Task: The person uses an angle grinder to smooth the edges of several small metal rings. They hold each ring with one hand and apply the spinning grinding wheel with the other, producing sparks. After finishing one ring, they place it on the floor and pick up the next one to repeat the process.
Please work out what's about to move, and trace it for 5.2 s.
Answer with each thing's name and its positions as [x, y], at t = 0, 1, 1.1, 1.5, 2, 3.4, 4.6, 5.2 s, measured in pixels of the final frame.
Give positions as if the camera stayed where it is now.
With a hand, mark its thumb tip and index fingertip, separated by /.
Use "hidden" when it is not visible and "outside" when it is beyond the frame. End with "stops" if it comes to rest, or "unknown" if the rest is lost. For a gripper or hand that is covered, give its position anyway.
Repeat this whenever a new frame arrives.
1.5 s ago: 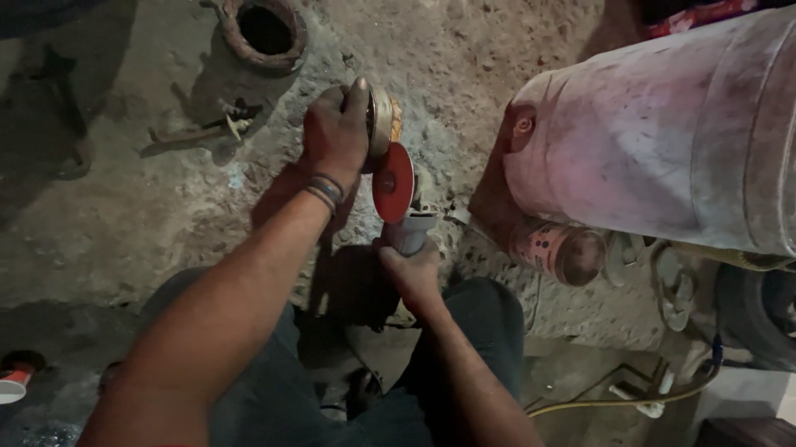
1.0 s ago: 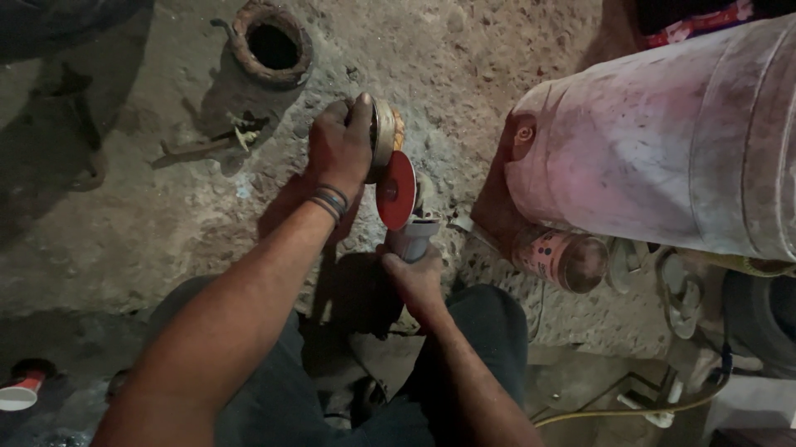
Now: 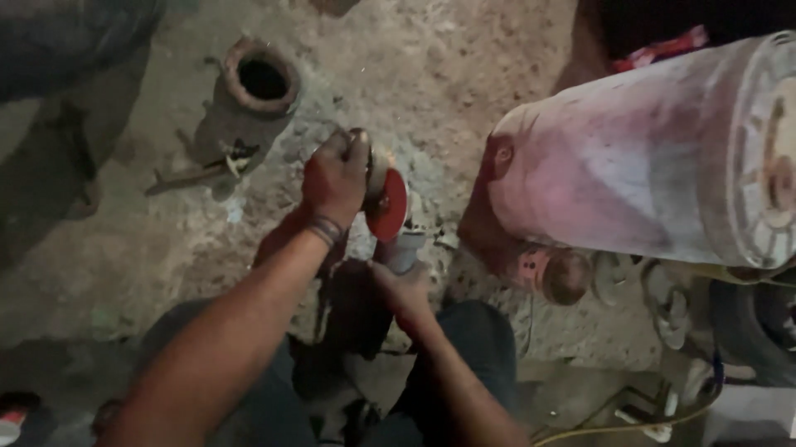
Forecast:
angle grinder with red disc: [397, 242] [414, 247] [412, 248] [407, 249] [400, 251] stops
left hand: [362, 134]/[358, 149] [361, 127]/[357, 145] [363, 129]/[350, 146] [349, 120]/[341, 136] [356, 120]/[349, 142] stops

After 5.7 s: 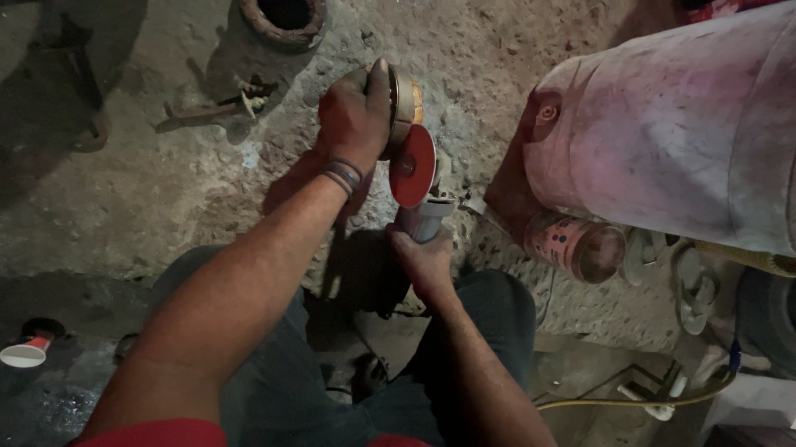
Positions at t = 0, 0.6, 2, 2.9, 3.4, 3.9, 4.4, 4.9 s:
left hand: [382, 63]/[380, 87] [398, 78]/[393, 94] [379, 61]/[367, 93] stops
right hand: [395, 230]/[410, 222] [396, 220]/[400, 227] [399, 231]/[405, 229] [395, 242]/[409, 229] [392, 242]/[399, 233] [394, 244]/[409, 230] [393, 244]/[407, 231] [390, 239]/[401, 232]

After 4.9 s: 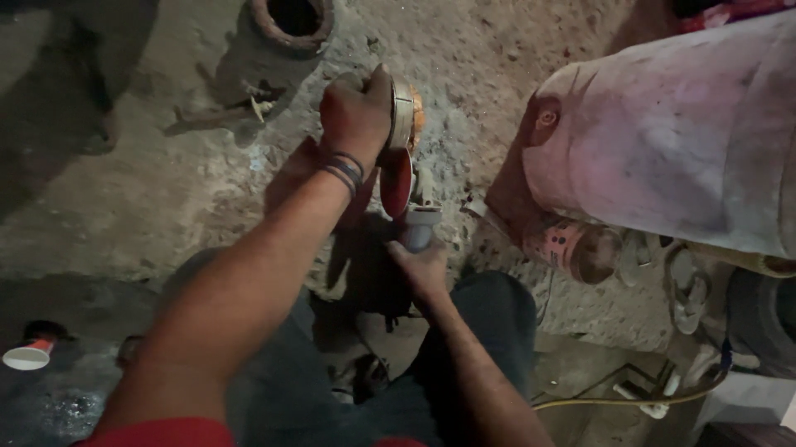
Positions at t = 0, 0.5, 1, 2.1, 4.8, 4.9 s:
angle grinder with red disc: [413, 220] [423, 220] [429, 211] [498, 207] [499, 204] [503, 202]
larger metal stator ring: [399, 119] [399, 118] [408, 135] [374, 145] hidden hidden
left hand: [384, 66]/[377, 90] [386, 68]/[376, 93] [399, 87]/[385, 104] [384, 109]/[368, 115] unknown
right hand: [391, 240]/[402, 233] [399, 239]/[409, 233] [402, 230]/[410, 227] [479, 212]/[464, 211] [482, 212]/[470, 214] [485, 210]/[471, 213]

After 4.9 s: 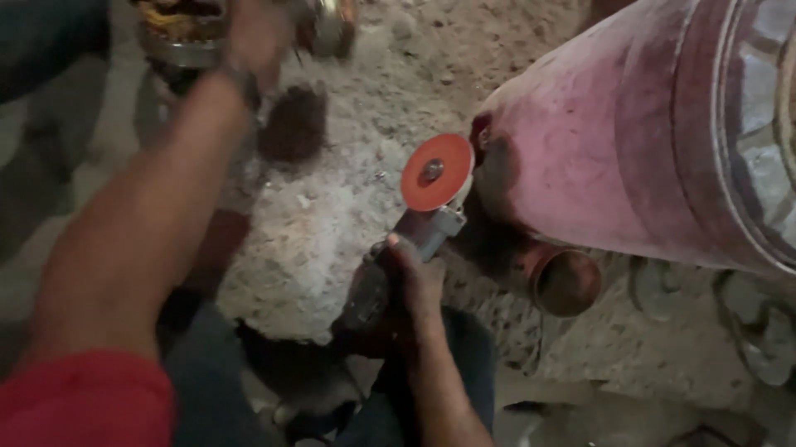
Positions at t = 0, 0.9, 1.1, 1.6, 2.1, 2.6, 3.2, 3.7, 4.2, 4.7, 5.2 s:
angle grinder with red disc: [420, 227] [366, 240] [369, 241] [364, 241] [370, 244] [374, 243] [371, 243] [371, 242] [374, 240] [373, 238] [369, 234]
small metal stator ring with copper windings: [326, 25] [326, 164] [328, 164] [331, 161] [333, 161] [331, 160] [330, 160] [336, 160] [334, 158] stops
left hand: outside [310, 135]/[300, 158] [310, 132]/[311, 156] [319, 137]/[315, 152] [318, 135]/[315, 153] [314, 135]/[316, 155] [313, 138]/[313, 153] [319, 137]/[316, 148] [316, 136]/[317, 153] [313, 137]/[316, 154] [309, 137]/[314, 153]
right hand: [396, 237]/[390, 241] [337, 262]/[346, 265] [342, 261]/[351, 267] [339, 265]/[349, 267] [345, 268]/[358, 264] [349, 270]/[370, 257] [346, 270]/[366, 259] [348, 269]/[365, 257] [351, 267]/[367, 257] [351, 268]/[363, 260] [347, 262]/[358, 258]

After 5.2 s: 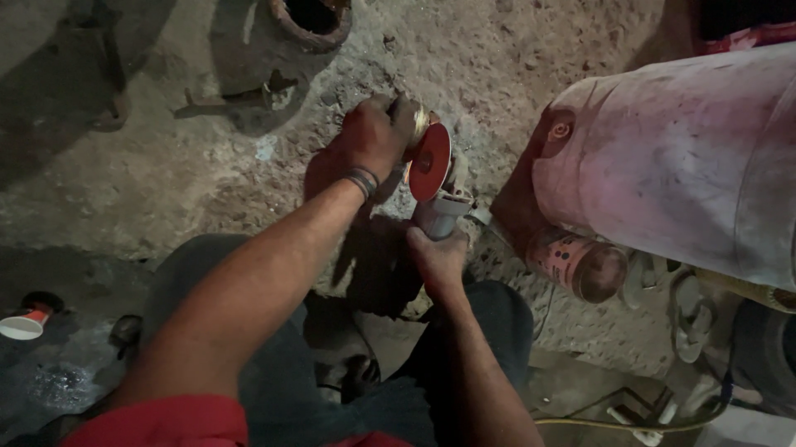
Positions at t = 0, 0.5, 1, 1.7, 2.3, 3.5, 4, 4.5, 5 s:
left hand: [407, 98]/[398, 114] [408, 99]/[398, 117] [409, 100]/[399, 119] [407, 99]/[397, 115] [410, 101]/[396, 118] [407, 78]/[389, 105] stops

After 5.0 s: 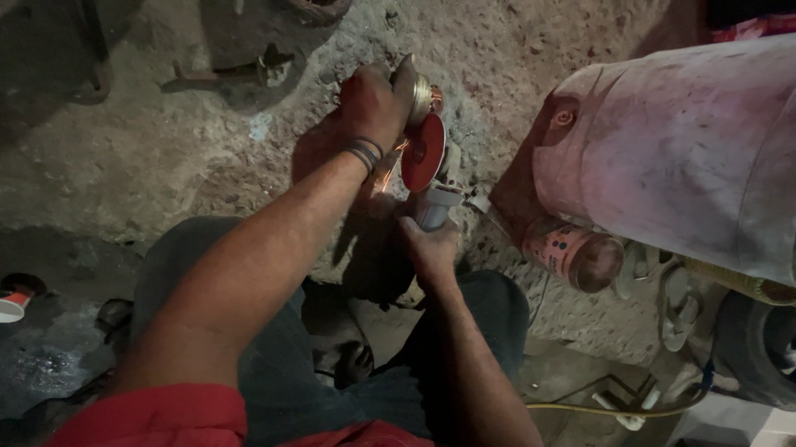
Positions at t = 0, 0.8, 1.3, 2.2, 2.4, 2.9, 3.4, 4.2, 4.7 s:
angle grinder with red disc: [432, 196] [439, 189] [458, 193] [442, 194] [443, 192] [442, 191] [434, 194] stops
left hand: [411, 61]/[393, 92] [418, 63]/[399, 85] [420, 63]/[403, 80] [419, 68]/[401, 83] [421, 70]/[404, 85] [417, 65]/[403, 88] [408, 58]/[400, 81] [405, 57]/[397, 85] [407, 61]/[400, 91]
right hand: [403, 220]/[416, 212] [411, 208]/[415, 210] [429, 204]/[430, 209] [416, 210]/[421, 208] [416, 211]/[419, 213] [414, 212]/[418, 211] [409, 216]/[416, 216] stops

